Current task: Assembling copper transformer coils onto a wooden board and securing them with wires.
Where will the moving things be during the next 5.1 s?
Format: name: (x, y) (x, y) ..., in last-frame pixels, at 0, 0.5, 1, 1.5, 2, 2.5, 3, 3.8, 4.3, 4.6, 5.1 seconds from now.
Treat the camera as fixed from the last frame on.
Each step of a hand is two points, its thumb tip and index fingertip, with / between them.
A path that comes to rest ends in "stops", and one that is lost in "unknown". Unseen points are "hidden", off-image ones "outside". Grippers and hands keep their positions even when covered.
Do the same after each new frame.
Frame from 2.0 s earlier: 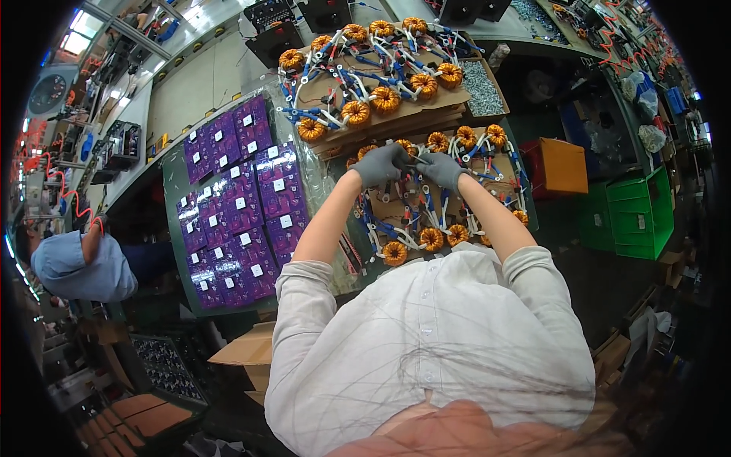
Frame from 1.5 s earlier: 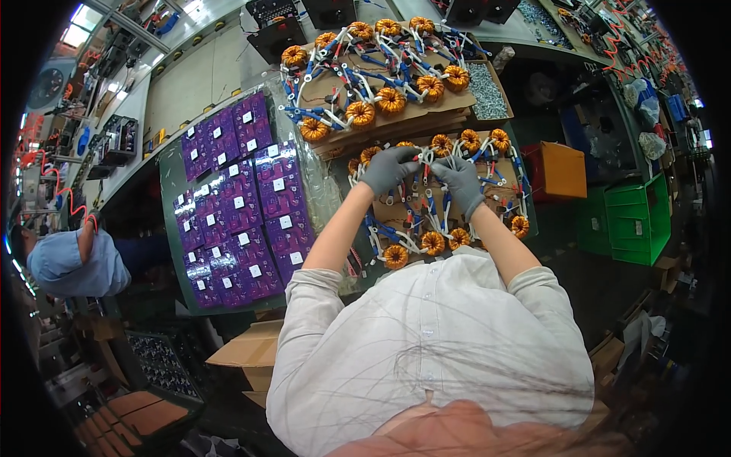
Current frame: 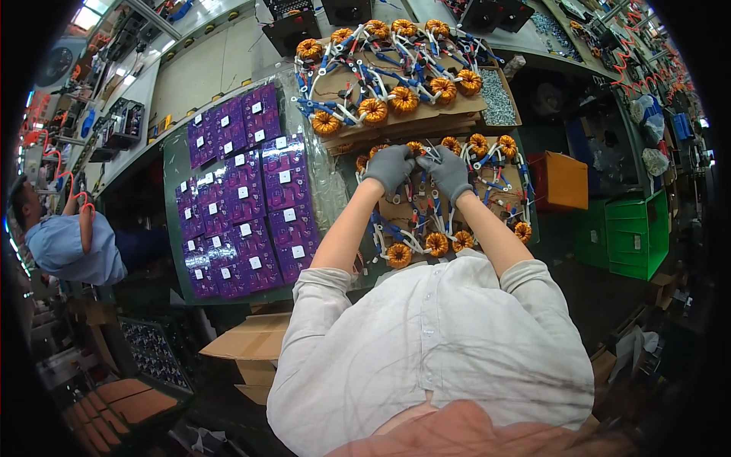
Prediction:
thin metal hand tool: (432, 150) (438, 144) (444, 144) (436, 154) (473, 173) (469, 176) (477, 169) (476, 160) (475, 156) (464, 155) (471, 154)
left hand: (411, 162)/(409, 155) (414, 158)/(416, 155) (415, 161)/(414, 161) (426, 163)/(420, 147) (433, 177)/(425, 171) (436, 181)/(438, 175) (440, 182)/(443, 172) (453, 164)/(453, 147) (454, 161)/(452, 145) (446, 155)/(448, 141) (449, 162)/(448, 157)
right hand: (421, 158)/(431, 159) (428, 151)/(426, 153) (433, 150)/(430, 152) (423, 161)/(422, 160) (477, 173)/(469, 177) (472, 179)/(468, 182) (478, 172)/(474, 175) (468, 163)/(468, 166) (463, 158)/(464, 158) (455, 155)/(459, 155) (458, 153)/(462, 156)

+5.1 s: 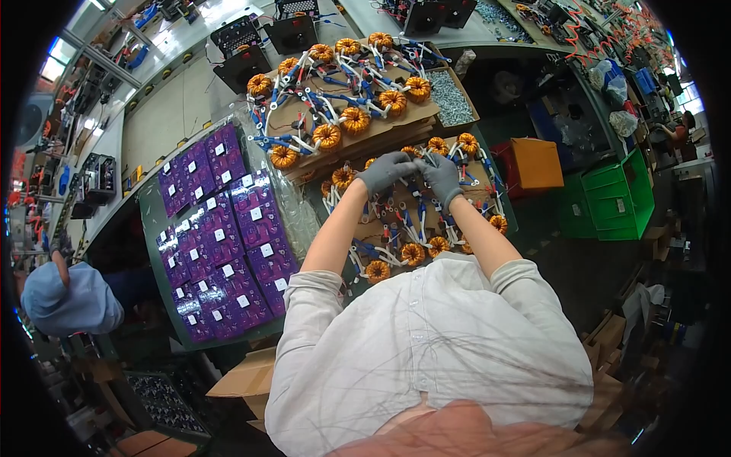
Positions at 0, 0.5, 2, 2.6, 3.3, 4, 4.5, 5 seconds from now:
thin metal hand tool: (431, 159) (437, 157) (451, 160) (448, 180) (456, 169) (458, 160) (453, 156) (443, 154)
left hand: (410, 172)/(409, 167) (412, 170)/(411, 166) (424, 174)/(432, 164) (424, 174)/(430, 169) (435, 164)/(432, 153) (433, 161)/(431, 153) (432, 158)/(432, 153) (432, 162)/(428, 157)
right hand: (418, 161)/(423, 163) (425, 160)/(422, 161) (449, 157)/(450, 160) (451, 181)/(450, 179) (457, 168)/(457, 170) (449, 160)/(449, 162) (442, 157)/(442, 157) (434, 151)/(434, 154)

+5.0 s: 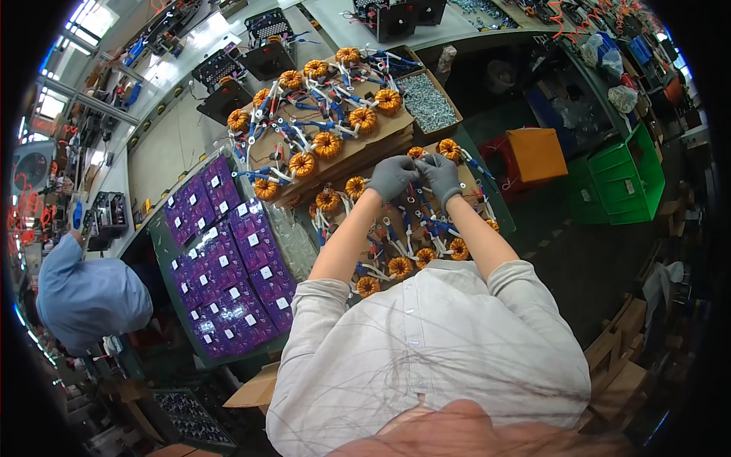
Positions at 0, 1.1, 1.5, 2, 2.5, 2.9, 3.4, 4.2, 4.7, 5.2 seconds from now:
thin metal hand tool: (427, 162) (430, 159) (438, 159) (439, 160) (441, 159) (439, 163) (477, 167) (484, 168) (469, 163) (466, 155)
left hand: (414, 173)/(411, 168) (419, 168)/(413, 164) (417, 167)/(416, 165) (417, 171)/(413, 168) (415, 173)/(413, 169) (422, 170)/(415, 160) (426, 200)/(423, 190) (451, 174)/(456, 163) (454, 172)/(455, 162) (450, 164)/(446, 154)
right hand: (417, 160)/(418, 163) (425, 160)/(423, 161) (428, 160)/(426, 162) (426, 162)/(425, 160) (428, 161)/(426, 161) (428, 164)/(427, 163) (472, 165)/(466, 163) (478, 172)/(476, 172) (462, 168)/(463, 167) (455, 161)/(456, 160)

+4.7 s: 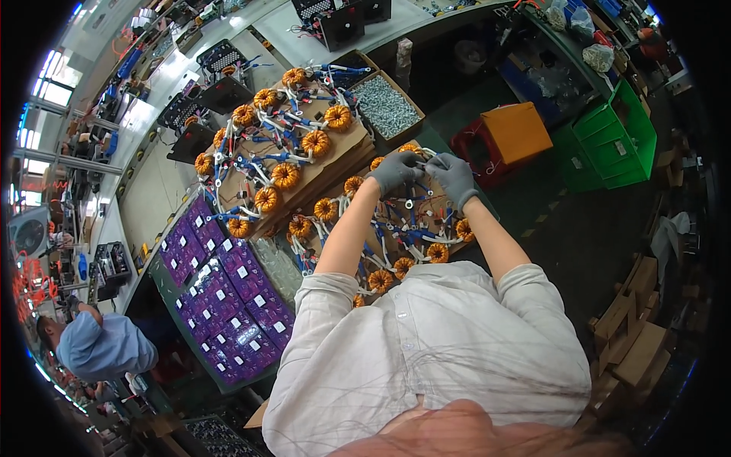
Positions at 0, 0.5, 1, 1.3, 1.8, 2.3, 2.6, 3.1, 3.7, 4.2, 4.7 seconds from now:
thin metal hand tool: (437, 162) (433, 153) (437, 154) (435, 156) (442, 153) (443, 150) (440, 152) (442, 178) hidden hidden hidden
left hand: (423, 174)/(423, 163) (418, 166)/(414, 156) (415, 164)/(413, 151) (409, 162)/(408, 158) (415, 166)/(417, 160) (412, 165)/(411, 163) (417, 163)/(412, 159) (426, 189)/(426, 177) (284, 233)/(282, 233) (296, 207)/(295, 215) (297, 205)/(298, 201)
right hand: (431, 168)/(432, 167) (423, 162)/(425, 160) (421, 159)/(426, 160) (420, 160)/(425, 161) (427, 157)/(424, 157) (429, 154)/(427, 157) (426, 154)/(426, 157) (432, 181)/(433, 179) (472, 211)/(471, 211) (470, 218)/(475, 216) (465, 218)/(465, 222)

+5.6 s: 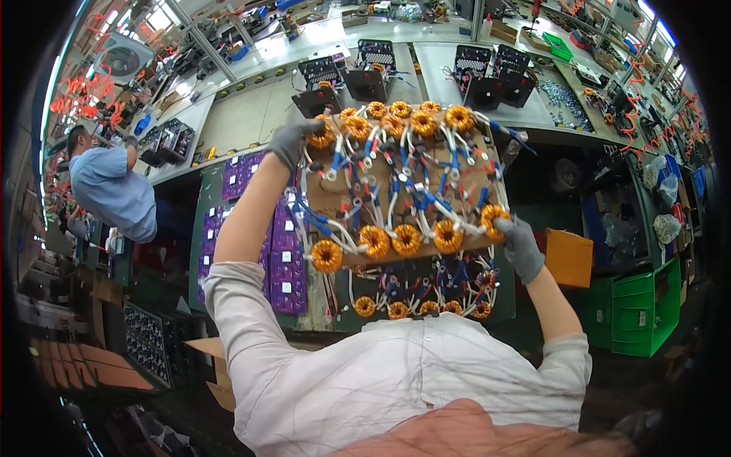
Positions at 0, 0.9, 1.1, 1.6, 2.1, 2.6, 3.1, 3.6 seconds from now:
cardboard sheet with copper coils: (402, 189) (384, 145) (378, 141) stops
thin metal hand tool: hidden hidden hidden (482, 113) (498, 111) (515, 110) (525, 261) (506, 274)
left hand: (315, 128)/(319, 130) (291, 125)/(285, 121) (299, 175)/(292, 172) (307, 216)/(298, 212) (326, 304)/(318, 301) (361, 273)/(355, 264) (439, 288)/(439, 283) (488, 308)/(484, 298)
right hand: (498, 223)/(487, 216) (477, 176)/(473, 180) (468, 172)/(467, 179) (479, 117)/(485, 113) (445, 108)/(448, 107) (508, 115)/(510, 118) (522, 267)/(520, 268) (509, 279)/(506, 276)

